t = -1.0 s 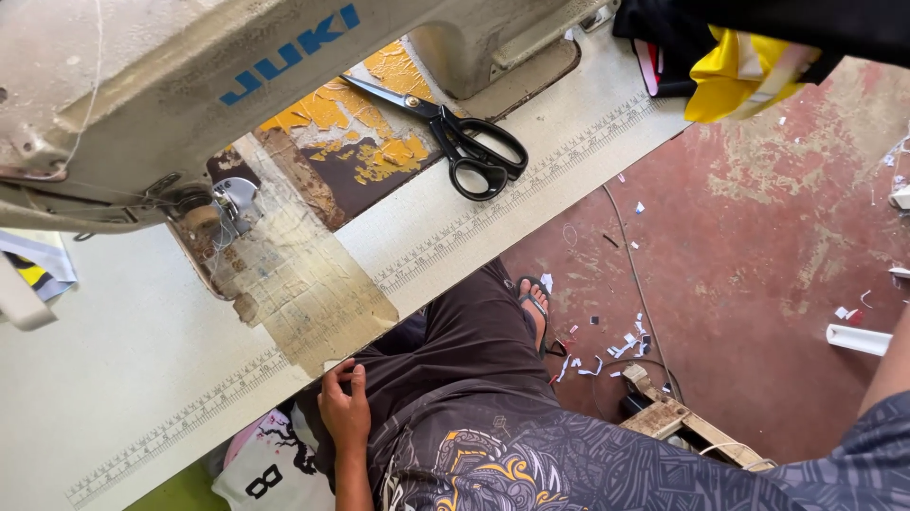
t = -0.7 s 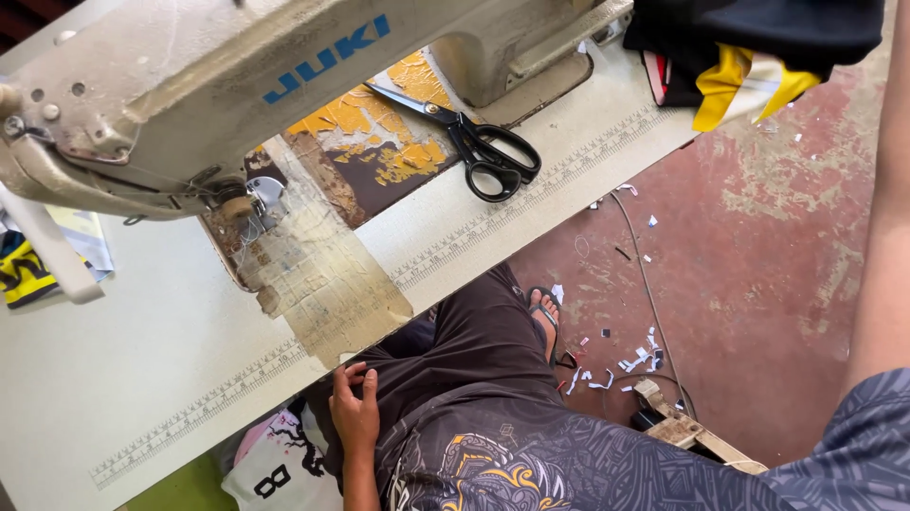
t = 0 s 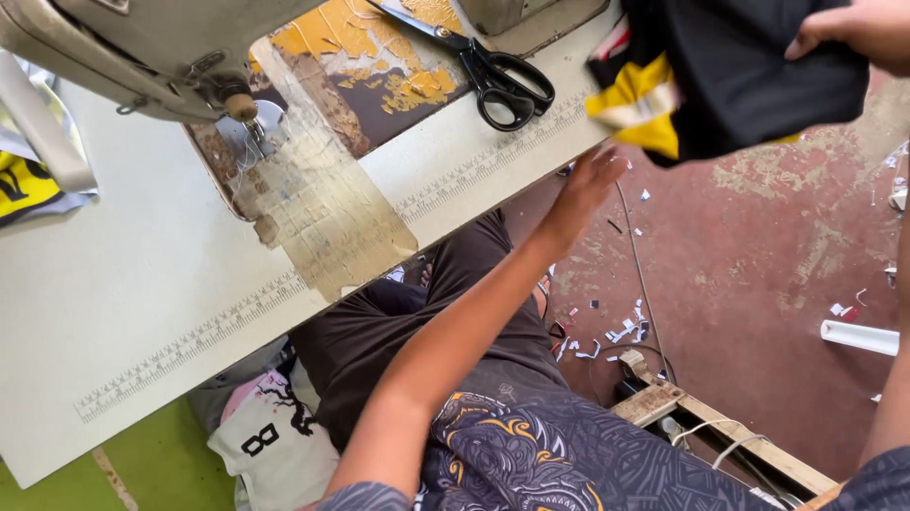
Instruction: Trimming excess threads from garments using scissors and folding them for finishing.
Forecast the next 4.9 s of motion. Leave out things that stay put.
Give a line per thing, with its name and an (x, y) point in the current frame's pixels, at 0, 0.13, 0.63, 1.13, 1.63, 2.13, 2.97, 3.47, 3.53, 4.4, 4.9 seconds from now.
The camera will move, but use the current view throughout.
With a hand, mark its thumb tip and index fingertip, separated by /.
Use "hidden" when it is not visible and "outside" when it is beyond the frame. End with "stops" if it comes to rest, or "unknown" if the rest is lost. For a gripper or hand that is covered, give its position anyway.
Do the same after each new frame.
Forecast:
folded black garment with yellow trim: hidden (733, 101) (611, 256) (275, 449) (305, 448) (270, 467) stops
light grey jersey with yellow print: (31, 159) (31, 159) (31, 159) (31, 159) (31, 159) (31, 159) (31, 159) (22, 95) (10, 96) (81, 229) (41, 183)
black-handled scissors: (481, 64) (481, 64) (481, 64) (481, 64) (481, 64) (481, 64) (481, 64) (481, 64) (481, 64) (502, 39) (696, 155)
left hand: (617, 173)/(612, 141) (652, 131)/(669, 115) (556, 296)/(550, 233) (277, 479)/(278, 459) (304, 475)/(302, 480) outside (110, 139)/(85, 112) outside outside (152, 375)/(102, 343) (309, 251)/(266, 218)

